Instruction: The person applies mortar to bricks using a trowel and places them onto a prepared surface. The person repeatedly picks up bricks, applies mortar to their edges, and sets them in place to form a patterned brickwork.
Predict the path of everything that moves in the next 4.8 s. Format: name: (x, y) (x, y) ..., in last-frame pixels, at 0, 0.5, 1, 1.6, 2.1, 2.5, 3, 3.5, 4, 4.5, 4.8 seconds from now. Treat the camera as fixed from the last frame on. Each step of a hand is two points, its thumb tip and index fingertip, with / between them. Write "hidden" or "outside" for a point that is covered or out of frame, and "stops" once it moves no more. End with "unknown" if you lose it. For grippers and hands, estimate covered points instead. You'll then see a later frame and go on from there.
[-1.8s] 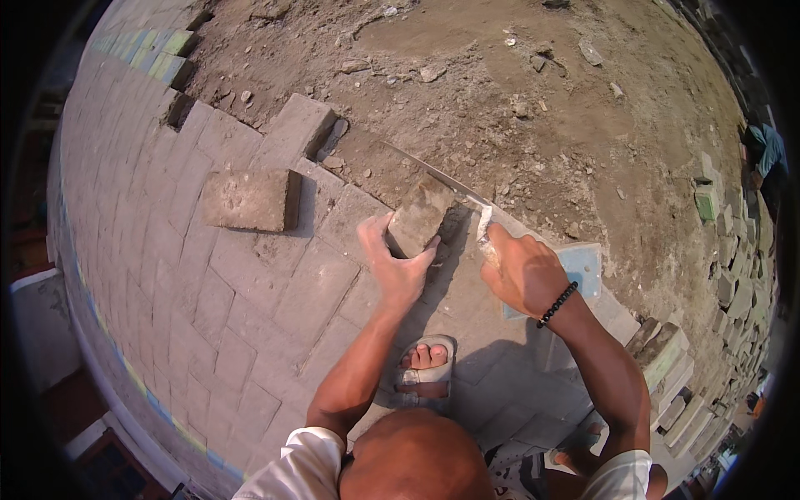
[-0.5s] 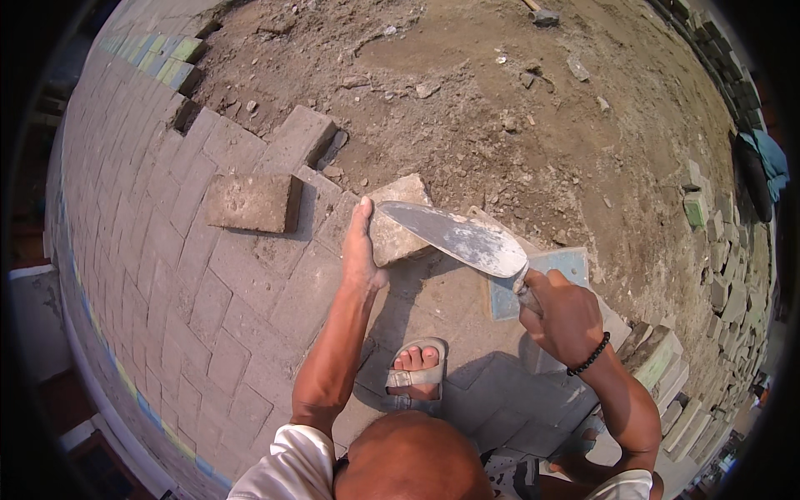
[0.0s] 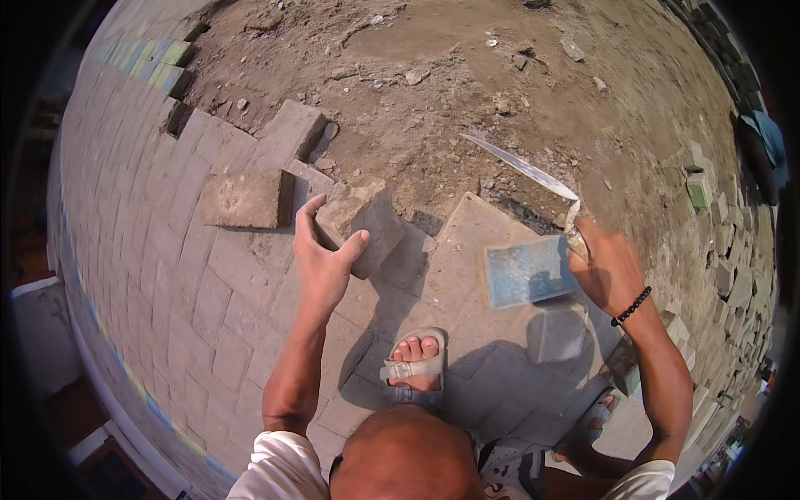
steel trowel with wooden handle: (535, 174) (602, 184) (690, 248) (641, 250) (544, 241) (467, 276) (454, 305) (417, 245) (365, 162) (367, 116) (279, 247)
short grey-brown paver piece: (360, 222) (433, 233) (625, 338) (585, 368) stops
blue-faced paver: (530, 270) (530, 270) (530, 270) (540, 267) (542, 292) (541, 282) stops
dirty paver with half-green face: (248, 200) (248, 200) (248, 200) (248, 200) (248, 200) (248, 200) (256, 198) (257, 180) (213, 159) (190, 229) (238, 277)
left hand: (366, 232)/(330, 197) (448, 262)/(415, 204) (624, 373)/(644, 363) (517, 280)/(511, 241) (513, 335)/(519, 287) (263, 217)/(239, 187) (264, 235)/(270, 163) (266, 215)/(247, 145) (236, 198)/(176, 134) (218, 272)/(156, 210) (259, 325)/(201, 256)
right hand: (579, 254)/(585, 235) (622, 276)/(629, 252) (678, 329)/(689, 312) (640, 332)/(651, 312) (591, 319)/(595, 291) (541, 304)/(529, 282) (545, 287)/(525, 269) (493, 303)/(482, 266) (402, 232)/(409, 210) (364, 194)/(375, 177) (306, 271)/(315, 256)

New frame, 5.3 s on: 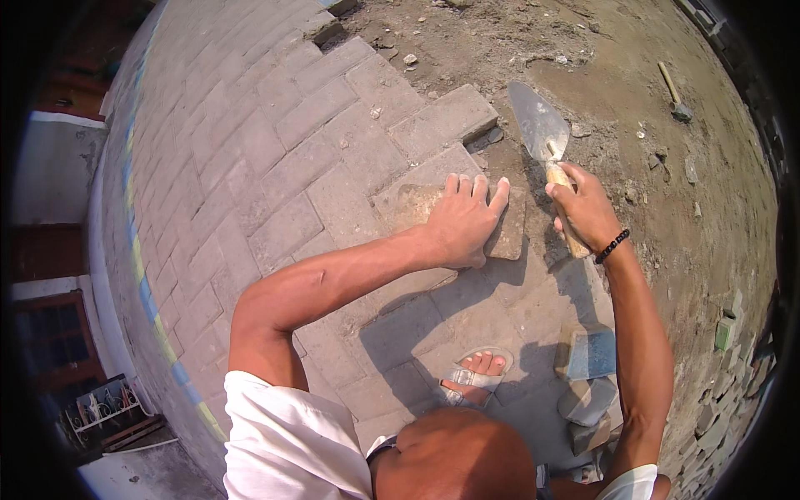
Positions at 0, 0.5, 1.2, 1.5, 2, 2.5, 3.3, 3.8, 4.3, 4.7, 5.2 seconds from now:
steel trowel with wooden handle: (541, 126) (363, 146) (580, 109) (595, 180) (524, 251) (524, 221) (496, 232) (536, 236) (582, 246) (639, 188) (595, 175)
dirty paver with half-green face: (462, 219) (459, 237) (480, 230) (500, 225) (506, 230) (503, 231) (493, 239) (502, 226) (525, 219) (543, 196) (546, 201)
left hand: (472, 253)/(496, 183) (517, 272)/(529, 233) (436, 264)/(427, 183) (464, 267)/(458, 177) (507, 266)/(486, 177) (508, 273)/(478, 187) (493, 282)/(453, 216) (516, 275)/(502, 200) (552, 254)/(494, 159) (556, 248)/(514, 154) (558, 249)/(513, 154)
right hand: (549, 186)/(553, 172) (389, 173)/(397, 160) (593, 169)/(598, 158) (602, 261)/(609, 235) (535, 352)/(551, 321) (533, 321)/(541, 296) (533, 322)/(544, 304) (543, 338)/(553, 313) (605, 350)/(615, 321) (650, 276)/(662, 261) (636, 268)/(647, 247)

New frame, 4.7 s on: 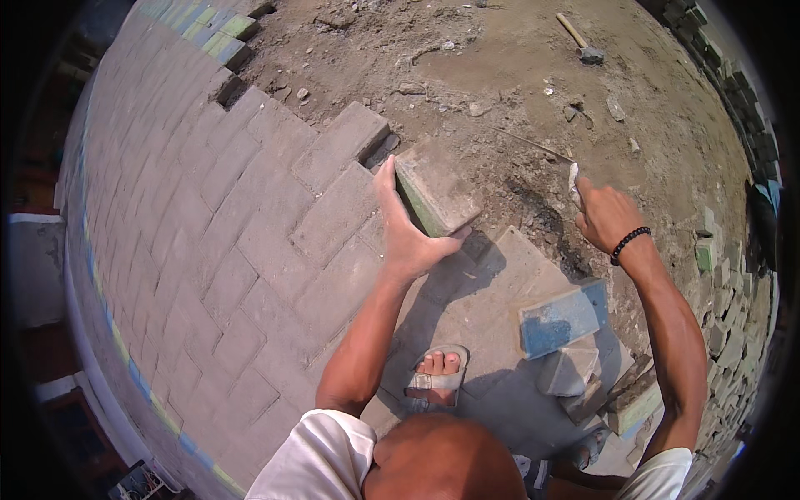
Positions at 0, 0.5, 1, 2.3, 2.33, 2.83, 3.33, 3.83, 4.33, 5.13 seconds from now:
steel trowel with wooden handle: (540, 146) (483, 151) (483, 133) (503, 168) (500, 175) (503, 224) (365, 261) (358, 235) (416, 194) (416, 181)
dirty paver with half-green face: (434, 190) (438, 194) (441, 194) (416, 231) (416, 231) (413, 242) (359, 222) (357, 218) (360, 232) (360, 234)
left hand: (462, 236)/(391, 160) (464, 237)/(392, 160) (466, 240)/(392, 162) (451, 265)/(407, 201) (451, 266)/(408, 205) (397, 275)/(400, 218) (346, 267)/(300, 236) (348, 261)/(301, 234) (360, 269)/(311, 240) (356, 275)/(306, 247)
right hand: (581, 230)/(589, 210) (558, 228)/(563, 203) (554, 207)/(557, 182) (528, 283)/(538, 255) (519, 292)/(529, 263) (499, 327)/(508, 300) (433, 337)/(442, 321) (436, 317)/(440, 292) (452, 278)/(462, 259) (451, 261)/(459, 248)

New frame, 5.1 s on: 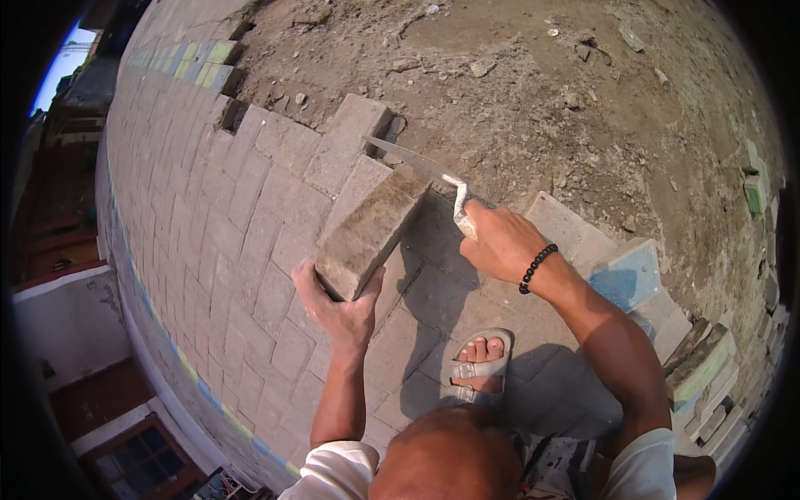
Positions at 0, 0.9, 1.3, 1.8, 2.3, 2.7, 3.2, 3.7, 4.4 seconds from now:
steel trowel with wooden handle: (420, 162) (381, 192) (411, 184) (435, 168) (456, 179) (474, 182) (385, 187) (406, 167) (454, 172)
dirty paver with half-green face: (371, 231) (359, 233) (357, 233) (363, 226) (363, 224) (350, 230) (335, 230) (344, 236) (341, 184)
left hand: (376, 273)/(319, 256) (363, 268)/(311, 256) (361, 262)/(309, 247) (364, 263)/(313, 249) (363, 257)/(311, 237) (332, 246)/(290, 225) (310, 257)/(280, 247) (336, 271)/(288, 246) (311, 142)/(295, 155)
right hand: (474, 242)/(482, 226) (450, 268)/(457, 250) (467, 259)/(475, 242) (492, 246)/(498, 224) (501, 239)/(510, 221) (508, 274)/(519, 252) (432, 248)/(438, 234) (455, 229)/(460, 214) (460, 281)/(472, 252)

